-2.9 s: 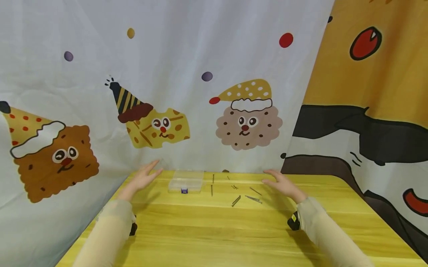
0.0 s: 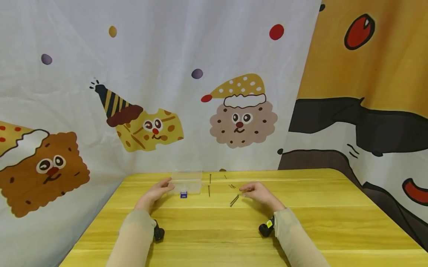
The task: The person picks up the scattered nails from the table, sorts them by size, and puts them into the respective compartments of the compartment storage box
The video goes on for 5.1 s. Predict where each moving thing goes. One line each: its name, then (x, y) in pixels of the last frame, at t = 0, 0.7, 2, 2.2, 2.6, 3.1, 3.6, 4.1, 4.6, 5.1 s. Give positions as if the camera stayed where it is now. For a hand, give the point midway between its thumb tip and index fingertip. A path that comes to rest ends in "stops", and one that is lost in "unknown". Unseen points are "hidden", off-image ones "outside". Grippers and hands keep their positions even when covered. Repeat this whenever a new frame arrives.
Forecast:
long metal nail: (234, 199) (234, 199) (234, 201) (234, 201) (234, 202) (233, 201) (234, 198) (234, 194) (234, 189) (231, 181)
right hand: (242, 193) (239, 194) (239, 198) (239, 198) (240, 199) (241, 199) (241, 197) (241, 192) (241, 188) (237, 181)

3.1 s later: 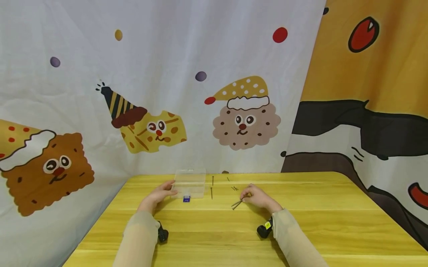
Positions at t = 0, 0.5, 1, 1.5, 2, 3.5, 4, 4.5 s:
long metal nail: (236, 203) (236, 200) (237, 196) (237, 191) (233, 183) (217, 171) (211, 172) (205, 175)
right hand: (243, 201) (243, 199) (244, 194) (244, 190) (240, 183) (222, 172) (217, 172) (211, 175)

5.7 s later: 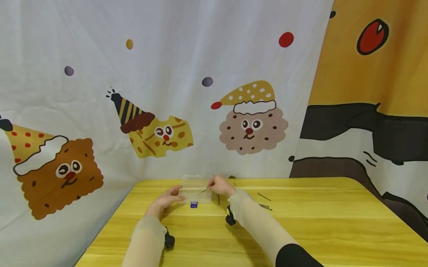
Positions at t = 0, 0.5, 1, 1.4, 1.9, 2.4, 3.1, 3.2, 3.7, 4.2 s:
long metal nail: (219, 200) (219, 200) (219, 200) (219, 200) (219, 200) (220, 200) (218, 202) (217, 199) (221, 197) (227, 189)
right hand: (208, 190) (211, 187) (223, 188) (222, 192) (220, 195) (220, 196) (223, 198) (224, 199) (228, 197) (235, 188)

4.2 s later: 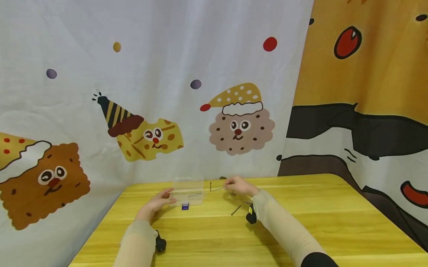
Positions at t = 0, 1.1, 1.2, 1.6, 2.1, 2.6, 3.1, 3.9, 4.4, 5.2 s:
long metal nail: (217, 189) (212, 177) (211, 176) (208, 174) (204, 176) (200, 182) (197, 187) (196, 193) stops
right hand: (225, 188) (219, 177) (218, 176) (215, 174) (210, 176) (207, 182) (205, 186) (201, 192) (200, 192) (214, 182)

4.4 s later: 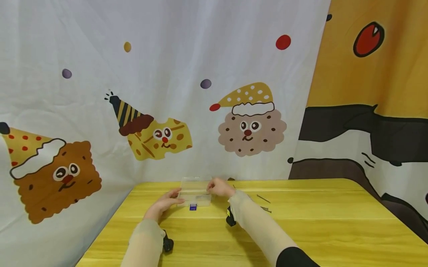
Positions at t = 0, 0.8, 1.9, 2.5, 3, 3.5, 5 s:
right hand: (208, 192) (222, 182) (220, 185) (224, 187) (231, 188) (232, 189) (230, 183)

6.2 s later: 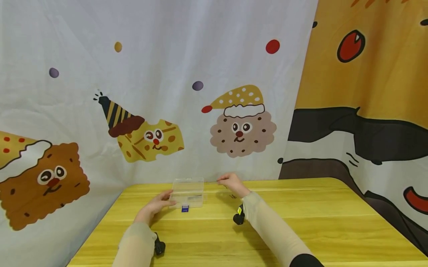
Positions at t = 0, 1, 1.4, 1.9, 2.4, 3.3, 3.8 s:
long metal nail: (213, 182) (201, 191) (199, 193) (197, 196) stops
right hand: (218, 182) (206, 190) (203, 192) (199, 194) (198, 194) (235, 190) (252, 197)

